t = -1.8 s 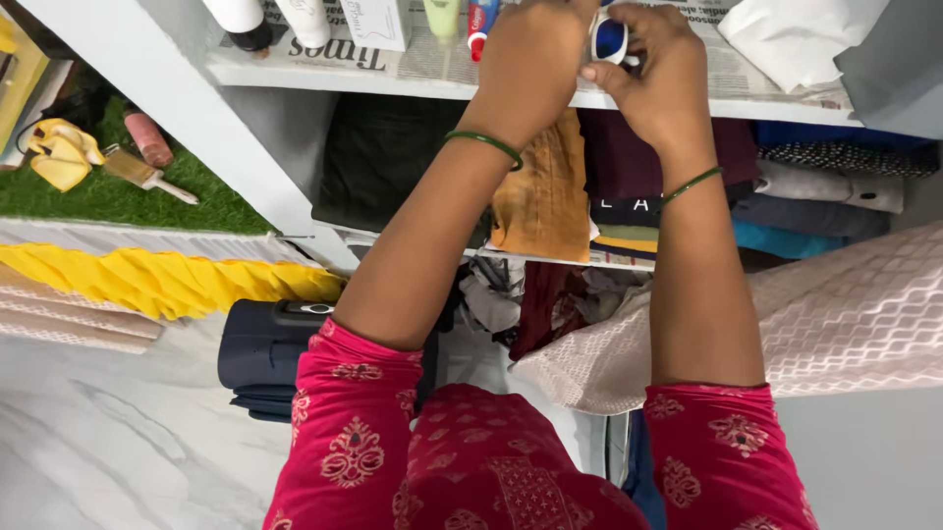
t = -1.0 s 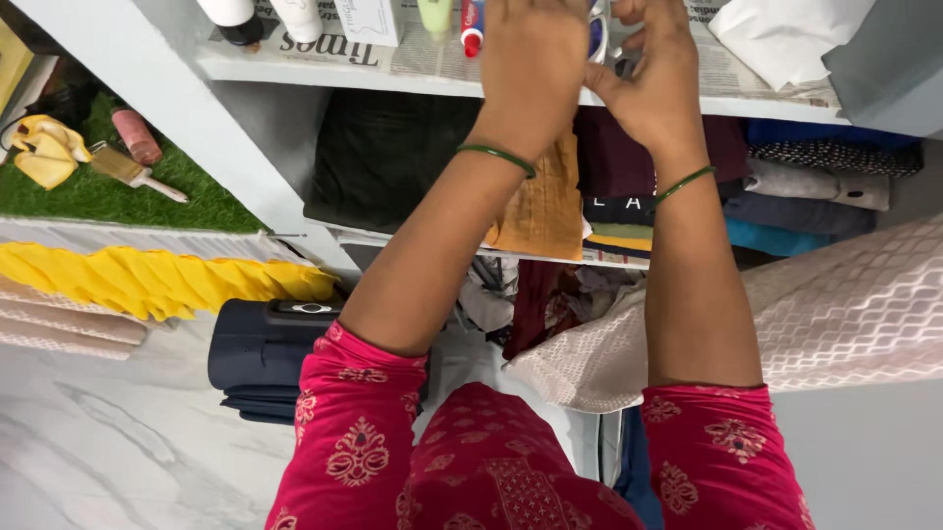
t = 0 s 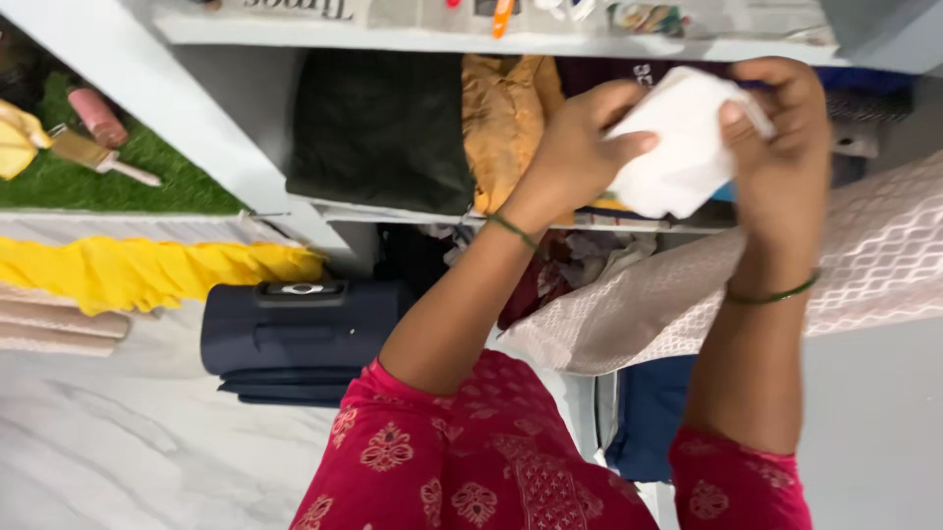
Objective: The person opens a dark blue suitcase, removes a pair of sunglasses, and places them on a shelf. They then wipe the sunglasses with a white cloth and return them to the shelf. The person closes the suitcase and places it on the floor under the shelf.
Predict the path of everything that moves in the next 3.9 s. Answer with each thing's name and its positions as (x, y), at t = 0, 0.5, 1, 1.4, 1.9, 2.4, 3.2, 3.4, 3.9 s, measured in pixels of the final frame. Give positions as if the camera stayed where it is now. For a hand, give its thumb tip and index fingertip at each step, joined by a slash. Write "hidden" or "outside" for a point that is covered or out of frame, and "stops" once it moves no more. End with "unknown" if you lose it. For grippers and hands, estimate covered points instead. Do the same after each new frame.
white cloth: (684, 143) (484, 243) (421, 274) (413, 277) (407, 280) (404, 276) (405, 285) (401, 281) (424, 283)
left hand: (658, 135)/(654, 103) (479, 222)/(488, 229) (383, 232)/(378, 250) (381, 256)/(367, 258) (395, 269)/(405, 259) (394, 284)/(398, 252) (400, 289)/(393, 244) (399, 283)/(393, 247) (411, 272)/(412, 255)
right hand: (722, 102)/(741, 85) (495, 260)/(506, 254) (490, 269)/(484, 235) (444, 273)/(476, 246) (447, 264)/(438, 252) (422, 293)/(426, 268) (445, 279)/(440, 252) (421, 287)/(426, 255) (444, 286)/(447, 271)

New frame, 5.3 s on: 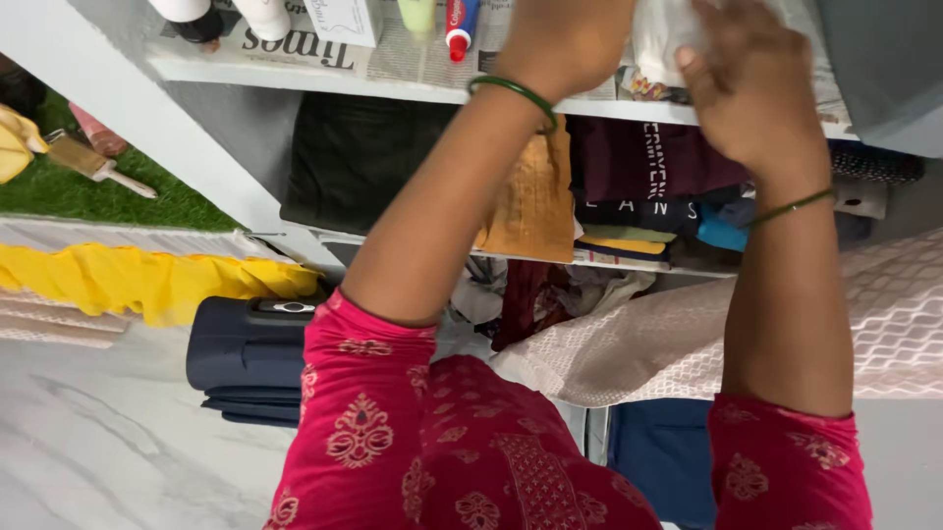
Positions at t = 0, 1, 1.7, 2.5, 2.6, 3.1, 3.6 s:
white sunglasses with blue lenses: hidden outside (674, 12) (594, 18) stops
white sunglasses with orange lenses: hidden outside (635, 7) (568, 16) (568, 17) (555, 15) (555, 15)
white cloth: (666, 41) (621, 29) stops
left hand: (609, 24)/(611, 10) (580, 21)/(573, 9) (632, 53)/outside (549, 51)/(566, 21) (551, 51)/(569, 20) (444, 61)/(429, 29) (422, 87)/(411, 68)
right hand: (693, 66)/(704, 20) (610, 56)/(620, 25) (686, 44)/(710, 6) (608, 57)/(633, 15) (605, 62)/(625, 33) (509, 112)/(527, 71) (475, 101)/(470, 80)

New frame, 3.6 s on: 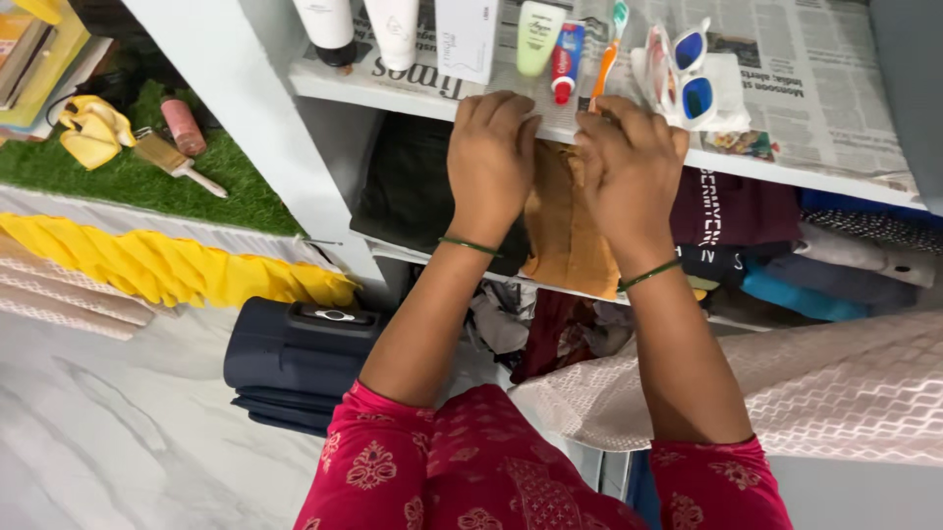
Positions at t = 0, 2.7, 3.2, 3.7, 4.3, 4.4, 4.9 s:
dark blue suitcase: (309, 364) (309, 364) (309, 364) (309, 364) (374, 342) (375, 342) (388, 340)
left hand: (532, 121)/(528, 103) (422, 92)/(407, 70) unknown

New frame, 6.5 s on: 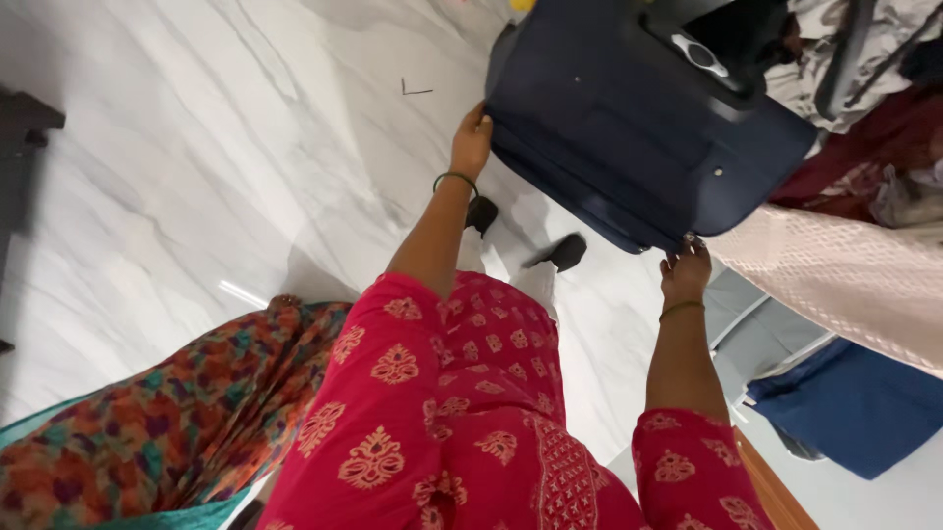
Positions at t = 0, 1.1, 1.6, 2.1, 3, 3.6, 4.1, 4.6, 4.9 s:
dark blue suitcase: (641, 125) (648, 140) (639, 151) (602, 191) (587, 221) (583, 171) (591, 203) (550, 234) (570, 201)
left hand: (487, 113)/(483, 96) (625, 225)/(626, 153) (624, 224)/(628, 192) (613, 227)/(607, 199) (620, 278)/(618, 262) (614, 270)/(605, 262) (572, 247)/(575, 225) (471, 214)/(469, 210) (425, 140)/(442, 124)
right hand: (687, 234)/(689, 227) (691, 251)/(689, 255) (695, 264)/(697, 269) (689, 270)/(686, 271) (640, 278)/(643, 286) (605, 268)/(607, 268) (632, 289)/(658, 296) (598, 294)/(613, 294) (608, 292)/(623, 291)

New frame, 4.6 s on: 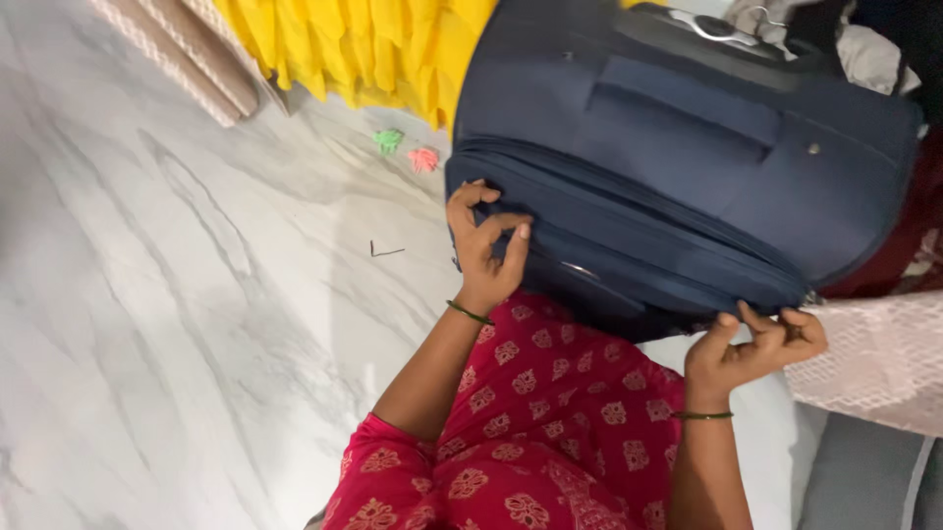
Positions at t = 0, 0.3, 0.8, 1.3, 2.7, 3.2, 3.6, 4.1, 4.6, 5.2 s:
left hand: (524, 231)/(522, 224) (446, 196)/(463, 185) (461, 208)/(471, 212) (446, 159)/(463, 146) (701, 57)/(684, 22) (741, 68)/(725, 19) (758, 71)/outside (505, 109)/(448, 72) (465, 172)/(462, 121) (445, 155)/(459, 152)
right hand: (730, 313)/(744, 322) (741, 312)/(752, 320) (751, 293)/(758, 303) (852, 322)/(861, 303) (770, 170)/(877, 121) (765, 172)/(868, 116) (755, 183)/(868, 117) (765, 203)/(879, 165) (731, 254)/(841, 188) (803, 289)/(875, 275)

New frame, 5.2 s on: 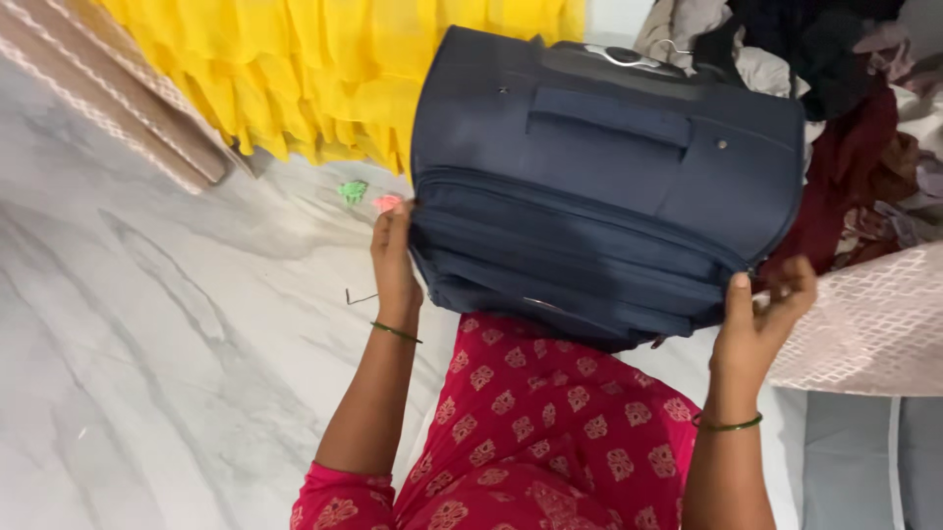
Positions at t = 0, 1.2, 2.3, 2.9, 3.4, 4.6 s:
dark blue suitcase: (597, 188) (576, 197) (586, 212) (582, 216) (541, 209) (541, 180)
left hand: (399, 207)/(412, 201) (376, 226)/(408, 212) (445, 265)/(411, 252) (448, 270)/(426, 242) (408, 262)/(403, 254) (376, 196)/(395, 179)
right hand: (738, 281)/(795, 259) (687, 337)/(690, 315) (665, 347)/(680, 347) (652, 351)/(648, 342) (617, 348)/(602, 341) (633, 314)/(618, 298)

